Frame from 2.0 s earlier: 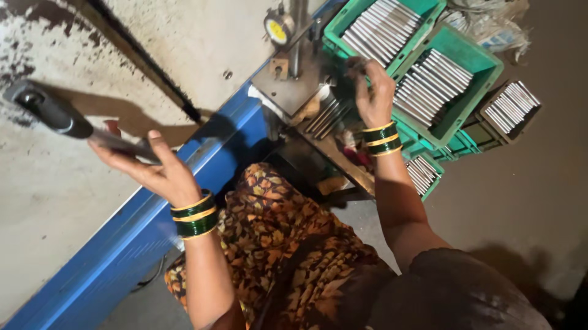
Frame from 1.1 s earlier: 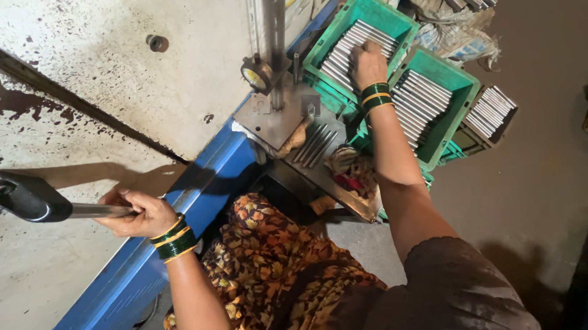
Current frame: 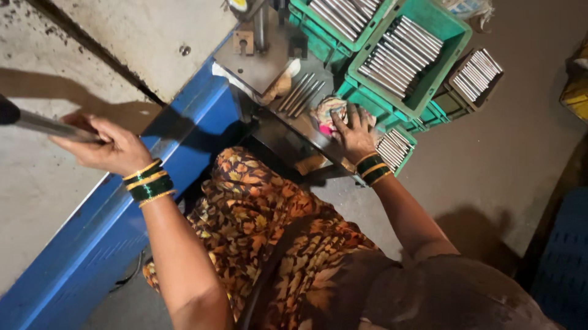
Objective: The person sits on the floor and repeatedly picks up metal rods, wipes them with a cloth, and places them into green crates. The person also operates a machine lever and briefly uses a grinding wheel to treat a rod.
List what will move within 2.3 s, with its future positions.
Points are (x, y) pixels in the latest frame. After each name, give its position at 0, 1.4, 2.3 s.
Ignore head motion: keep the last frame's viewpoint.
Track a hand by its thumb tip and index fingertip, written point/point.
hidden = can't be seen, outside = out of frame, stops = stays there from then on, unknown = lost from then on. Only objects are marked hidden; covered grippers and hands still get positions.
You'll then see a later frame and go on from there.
pink and cream patterned cloth: (338, 116) (220, 183) (189, 203)
left hand: (92, 122)/(46, 121) (202, 206)/(218, 181) (163, 224)/(159, 207)
right hand: (335, 135)/(332, 114) (176, 172)/(163, 158) (174, 268)/(157, 230)

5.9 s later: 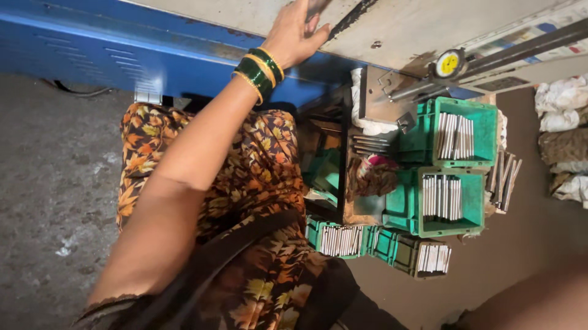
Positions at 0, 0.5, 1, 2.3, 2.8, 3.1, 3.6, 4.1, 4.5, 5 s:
left hand: (328, 26)/(315, 4) (327, 29)/outside (333, 14)/(325, 4) (319, 4)/(310, 12) (329, 2)/outside outside outside outside/(298, 5) outside/(301, 5) (310, 1)/(304, 5)

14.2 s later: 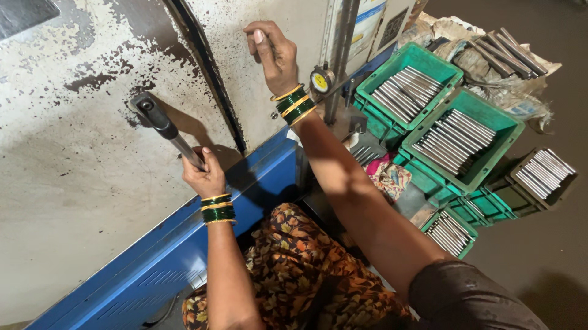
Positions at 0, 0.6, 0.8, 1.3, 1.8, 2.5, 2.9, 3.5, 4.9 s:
right hand: (258, 34)/(247, 31) (258, 33)/(246, 30) (258, 33)/(246, 30) (258, 31)/(247, 27) (258, 30)/(246, 25) (261, 32)/(249, 27) (261, 30)/(249, 25) (261, 29)/(248, 23) (268, 25)/(254, 18)

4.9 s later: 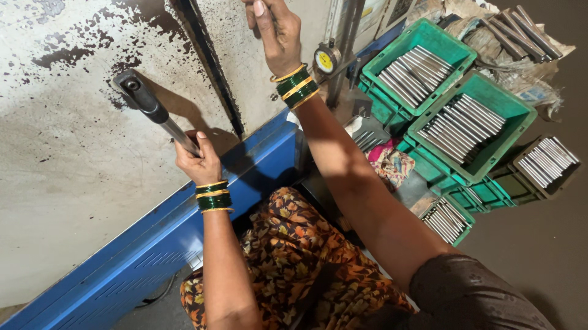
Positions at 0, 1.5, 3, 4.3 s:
right hand: (260, 6)/outside (262, 10)/(250, 9) (259, 22)/(251, 29) (258, 14)/(246, 11)

